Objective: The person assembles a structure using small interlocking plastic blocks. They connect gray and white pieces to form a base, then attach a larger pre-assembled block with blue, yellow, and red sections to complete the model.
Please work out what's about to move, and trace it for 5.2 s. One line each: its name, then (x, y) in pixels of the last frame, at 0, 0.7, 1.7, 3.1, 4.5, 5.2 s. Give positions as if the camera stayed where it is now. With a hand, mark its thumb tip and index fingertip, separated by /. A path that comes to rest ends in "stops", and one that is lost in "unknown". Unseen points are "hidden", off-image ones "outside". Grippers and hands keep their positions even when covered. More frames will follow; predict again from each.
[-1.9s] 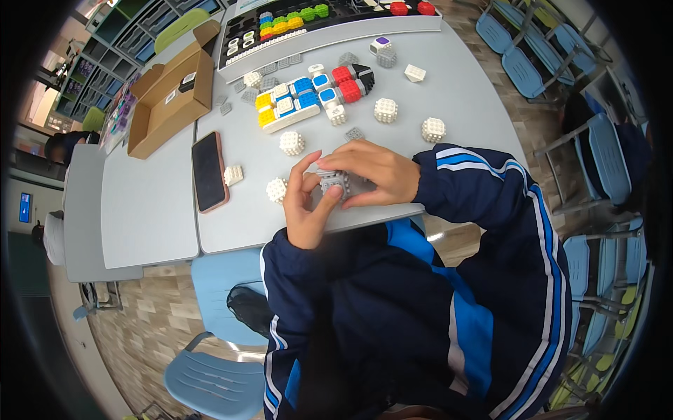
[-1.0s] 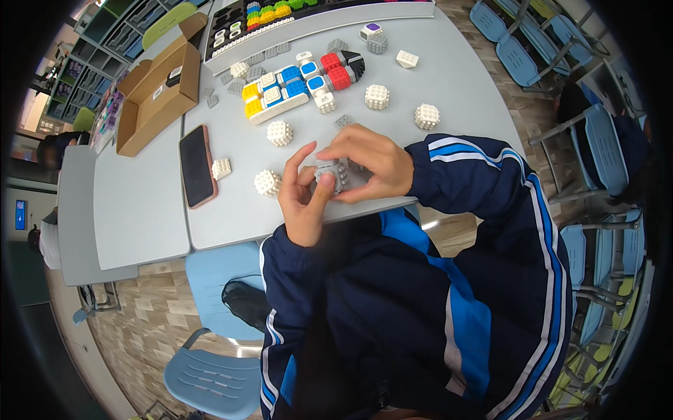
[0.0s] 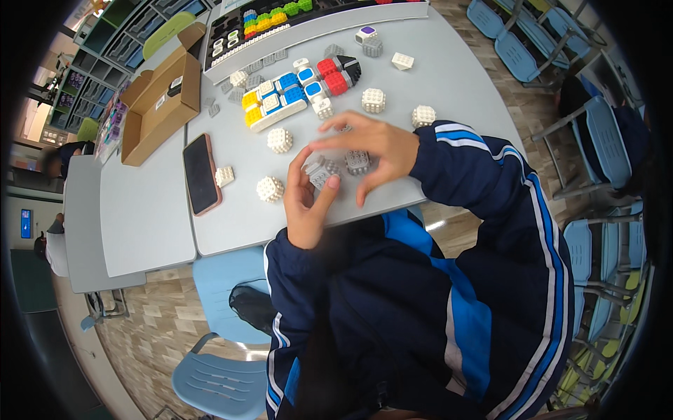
gray studded block: (321, 172) (329, 176) (323, 185) (323, 185) (324, 188) (331, 189)
gray studded block: (357, 161) (357, 161) (353, 171) (351, 177) (332, 159) (332, 157)
small flat gray plate: (343, 126) (348, 121) (345, 157) (347, 161) hidden hidden
left hand: (340, 180)/(313, 146) (354, 187)/(329, 146) (352, 176)/(331, 147) (349, 174)/(337, 150) (316, 165)/(310, 152) (309, 156)/(317, 161)
right hand: (349, 187)/(319, 152) (356, 129)/(348, 119) (371, 193)/(344, 152) (365, 193)/(349, 155) (343, 178)/(333, 140) (333, 169)/(364, 170)

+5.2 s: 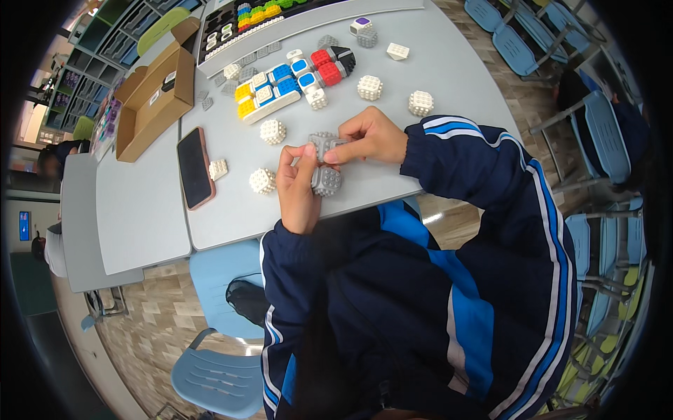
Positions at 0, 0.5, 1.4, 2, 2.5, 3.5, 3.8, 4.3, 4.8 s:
gray studded block: (326, 181) (330, 171) (332, 167) (339, 178) (340, 179) (338, 187) stops
left hand: (304, 147)/(311, 152) (299, 143)/(311, 151) (304, 143)/(312, 147) (293, 139)/(330, 136) (293, 138)/(332, 146) (285, 145)/(327, 152) (295, 142)/(324, 147) (291, 143)/(323, 148) (295, 142)/(329, 144)
right hand: (328, 160)/(359, 161) (322, 144)/(343, 147) (321, 138)/(341, 138) (325, 157)/(333, 162) (316, 153)/(334, 158) (329, 163)/(339, 167) (334, 159)/(345, 155) (334, 153)/(341, 149) (329, 143)/(340, 149)

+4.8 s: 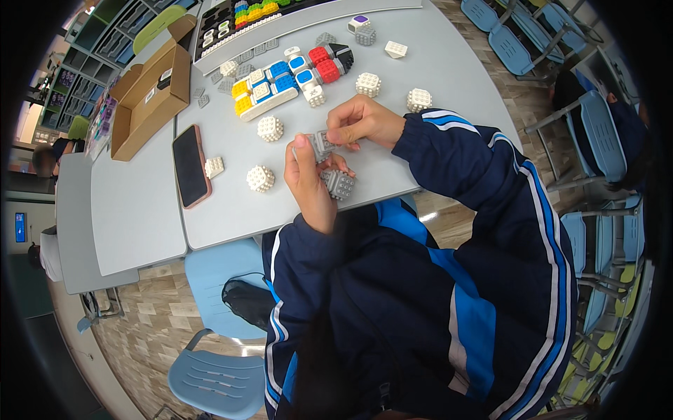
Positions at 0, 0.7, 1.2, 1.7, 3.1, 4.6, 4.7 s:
gray studded block: (338, 185) (338, 184) (339, 186) (343, 189) (346, 185) (310, 185) (310, 187)
gray studded block: (319, 146) (318, 147) (319, 147) (315, 146) (327, 139) (319, 120) (319, 120)
left hand: (293, 138)/(327, 141) (293, 137)/(328, 142) (291, 136)/(331, 146) (336, 137)/(333, 134) (347, 149)/(315, 149) (257, 166)/(274, 162) (256, 168)/(273, 163)
right hand: (328, 139)/(338, 146) (327, 143)/(339, 149) (327, 141)/(340, 150) (327, 137)/(313, 127) (342, 147)/(310, 129) (324, 154)/(302, 125) (324, 157)/(301, 129)

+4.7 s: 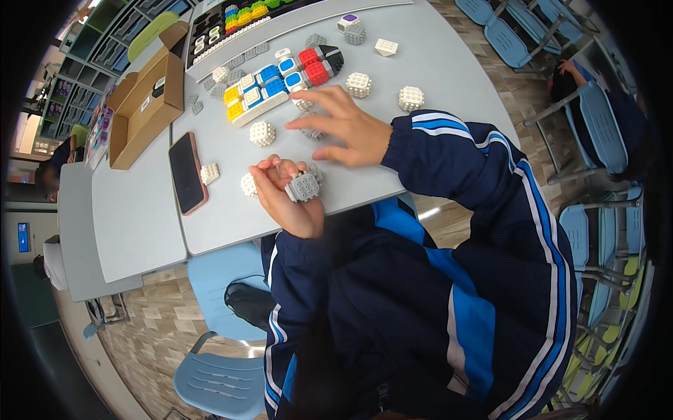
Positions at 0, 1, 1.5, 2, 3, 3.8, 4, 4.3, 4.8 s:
gray studded block: (304, 186) (316, 150) (320, 151) (305, 150) (311, 153) (342, 151) (352, 131) (340, 141) (333, 132)
left hand: (250, 169)/(267, 163) (290, 146)/(309, 140) (290, 147)/(315, 140) (288, 149)/(300, 142) (285, 146)/(309, 142) (336, 177)/(317, 156) (355, 382)/(377, 352) (368, 414)/(402, 384) (378, 387)/(355, 386)
right hand: (318, 156)/(293, 128) (321, 172)/(336, 146) (317, 173)/(327, 164) (319, 159)/(327, 151) (325, 159)/(307, 138) (351, 171)/(324, 129) (360, 159)/(341, 117) (352, 156)/(328, 120) (409, 308)/(366, 287)

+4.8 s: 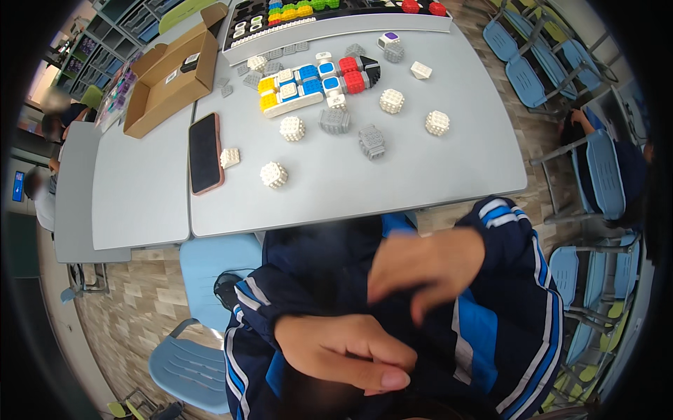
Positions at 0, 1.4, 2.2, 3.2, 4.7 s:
left hand: (393, 388)/(364, 388) outside/(294, 418) outside (256, 254)/(261, 258) (324, 208)/(324, 197)
right hand: (415, 318)/(376, 294) (514, 416)/(508, 415) outside (417, 212)/(423, 209) (383, 182)/(371, 137)

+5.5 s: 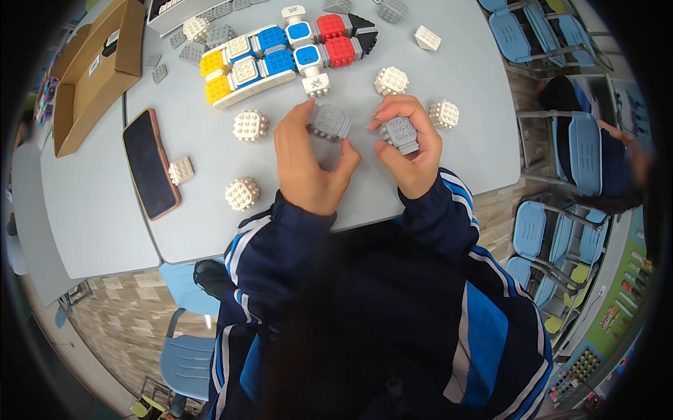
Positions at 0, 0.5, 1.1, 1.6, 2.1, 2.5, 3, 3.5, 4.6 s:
gray studded block: (400, 134) (390, 162) (388, 149) (371, 175) (349, 169) (331, 181) (335, 185) (338, 188) (346, 163)
gray studded block: (330, 123) (346, 163) (301, 182) (314, 206) (301, 189) (311, 192) (314, 194) (314, 197) (316, 155)
left hand: (340, 144)/(311, 103) (347, 189)/(338, 133) (321, 155)/(321, 146) (280, 172)/(331, 186) (267, 163)/(301, 161) (280, 169)/(296, 153) (278, 173)/(287, 144) (282, 175)/(296, 153) (320, 172)/(303, 144)
right hand: (371, 141)/(378, 120) (400, 121)/(379, 150) (402, 110)/(369, 115) (385, 136)/(349, 157) (360, 137)/(331, 147) (346, 153)/(313, 161) (356, 159)/(314, 165) (356, 161)/(318, 167) (312, 167)/(326, 133)

